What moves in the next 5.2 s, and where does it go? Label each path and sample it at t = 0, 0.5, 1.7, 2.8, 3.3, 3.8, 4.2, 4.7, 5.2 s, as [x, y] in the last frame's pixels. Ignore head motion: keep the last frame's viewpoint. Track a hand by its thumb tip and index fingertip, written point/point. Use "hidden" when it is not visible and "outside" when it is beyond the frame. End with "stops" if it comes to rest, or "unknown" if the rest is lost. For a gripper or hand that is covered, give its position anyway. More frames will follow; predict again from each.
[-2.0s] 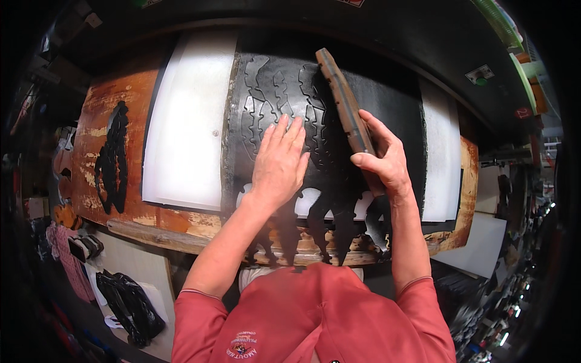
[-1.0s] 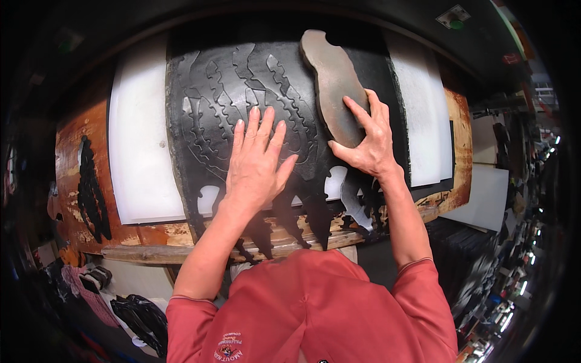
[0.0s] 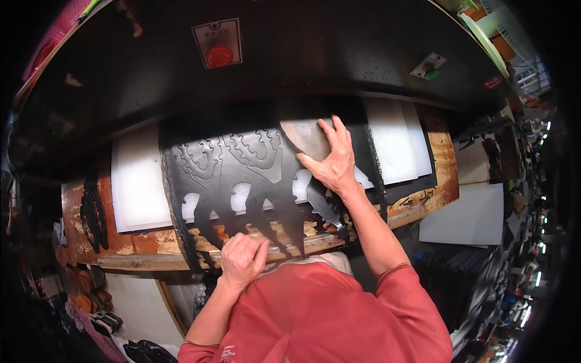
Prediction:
sole-shaped metal cutting die: [306, 129] hidden hidden [313, 99] stops
worn wooden sliding press table: [263, 191] [272, 193] [217, 111] [225, 144] stops
left hand: [264, 241]/[262, 243] [257, 230]/[255, 232] [276, 130]/[267, 137] [291, 198]/[282, 205] [291, 197]/[283, 204] [289, 199]/[282, 206] [289, 196]/[281, 203] stops
right hand: [304, 156]/[322, 123] [446, 115]/[440, 118] [376, 112]/[378, 116] [313, 124]/[331, 101] [310, 125]/[328, 105] [313, 123]/[331, 102] stops

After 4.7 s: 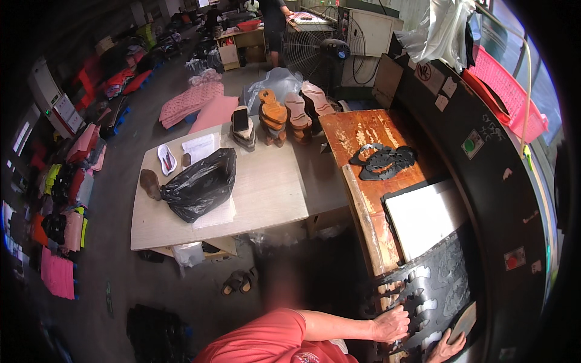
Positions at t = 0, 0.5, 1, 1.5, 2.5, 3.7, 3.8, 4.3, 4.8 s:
sole-shaped metal cutting die: [465, 322] [465, 321] [466, 321] [465, 321] [464, 312] [456, 354] [455, 352] [457, 361] [454, 345]
worn wooden sliding press table: [428, 277] [429, 276] [428, 277] [428, 275] [412, 276] [423, 321] stops
left hand: [405, 336]/[398, 332] [406, 335]/[399, 331] [408, 334]/[400, 331] [408, 333]/[400, 329] [384, 342]/[379, 336] [423, 339]/[441, 327] [420, 346]/[436, 337] outside [413, 360]/[426, 355]
right hand: [449, 329]/[462, 335] [450, 328]/[464, 333] [451, 328]/[464, 332] [450, 327]/[465, 330] [446, 322]/[467, 317] outside/[456, 360] [435, 362]/[458, 359] outside/[463, 356] [446, 343]/[465, 348]

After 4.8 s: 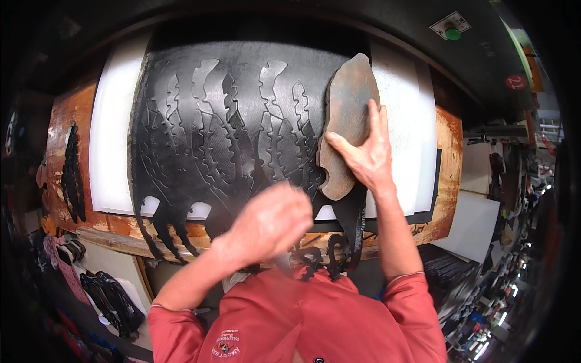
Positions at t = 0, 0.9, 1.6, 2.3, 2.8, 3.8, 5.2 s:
sole-shaped metal cutting die: [349, 120] [340, 112] [347, 138] hidden hidden [354, 132] [369, 111]
worn wooden sliding press table: [254, 180] [254, 180] [262, 187] [266, 213] [247, 219] [217, 191] [259, 166]
left hand: [301, 224]/[305, 209] [287, 151]/[287, 120] [275, 245]/[273, 249] [271, 228]/[261, 233] [282, 234]/[268, 235] [293, 249]/[279, 249] [327, 66]/[335, 82]
right hand: [331, 136]/[374, 103] [332, 134]/[353, 96] [332, 171]/[354, 146] [413, 203]/[412, 199] [371, 218]/[372, 218] [354, 138]/[376, 113] [366, 120]/[371, 89]

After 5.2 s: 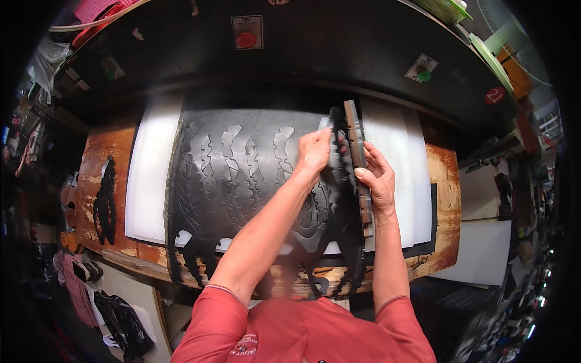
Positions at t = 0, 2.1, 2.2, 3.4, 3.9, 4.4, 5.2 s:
sole-shaped metal cutting die: [359, 163] [401, 197] stops
bunch of black notched cut pieces: [338, 145] [351, 151] [352, 149] [400, 159] [437, 160] [337, 182] [200, 193]
left hand: [327, 127]/[334, 140] [337, 153]/[340, 144] [342, 157]/[344, 145] [329, 149]/[325, 149] [332, 154]/[328, 147] [328, 207]/[322, 187] [172, 216]/[171, 210]
right hand: [357, 171]/[363, 143] [355, 159]/[367, 137] [354, 158]/[364, 137] [427, 149]/[422, 147] [444, 161]/[441, 157] [331, 210]/[341, 208] [221, 210]/[207, 201]

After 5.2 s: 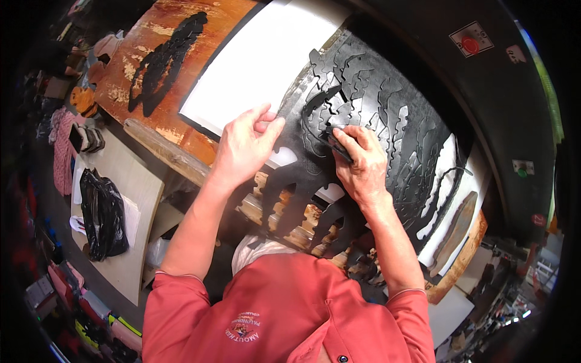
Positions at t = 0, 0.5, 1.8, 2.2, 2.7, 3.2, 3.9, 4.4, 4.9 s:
bunch of black notched cut pieces: [327, 118] [318, 119] [351, 114] [390, 104] [345, 114] [351, 107] [348, 103] [392, 98] [383, 112]
left hand: [280, 122]/[271, 112] [295, 122]/[305, 119] [324, 135]/[325, 130] [321, 130]/[320, 132] [333, 132]/[336, 136] [340, 126]/[344, 127] [333, 122]/[331, 124] [325, 120]/[321, 124] [313, 131]/[310, 114]
right hand: [337, 149]/[335, 131] [325, 148]/[326, 135] [361, 134]/[355, 135] [422, 119]/[415, 120] [349, 134]/[349, 124] [346, 129]/[353, 127] [360, 122]/[360, 122] [402, 115]/[400, 115] [454, 174]/[456, 164]

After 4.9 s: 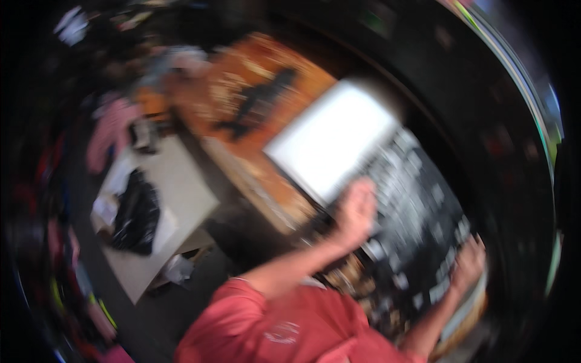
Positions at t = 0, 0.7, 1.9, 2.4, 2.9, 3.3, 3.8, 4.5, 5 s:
bunch of black notched cut pieces: [423, 190] [409, 209] [426, 212] [449, 215] [421, 212] [477, 222] [509, 254] [444, 245] [440, 242]
left hand: [372, 198]/[372, 184] [393, 224]/[390, 214] [410, 255]/[414, 226] [401, 232]/[401, 225] [405, 230]/[403, 225] [386, 212]/[388, 206] [383, 211]/[385, 199] [418, 260]/[410, 243] [422, 249]/[425, 248]
right hand: [469, 244]/[472, 236] [402, 250]/[409, 237] [422, 235]/[414, 237] [441, 238]/[438, 238] [411, 235]/[415, 231] [475, 237]/[470, 238] [506, 266]/[499, 269] [433, 272]/[438, 266] [422, 267]/[430, 262]

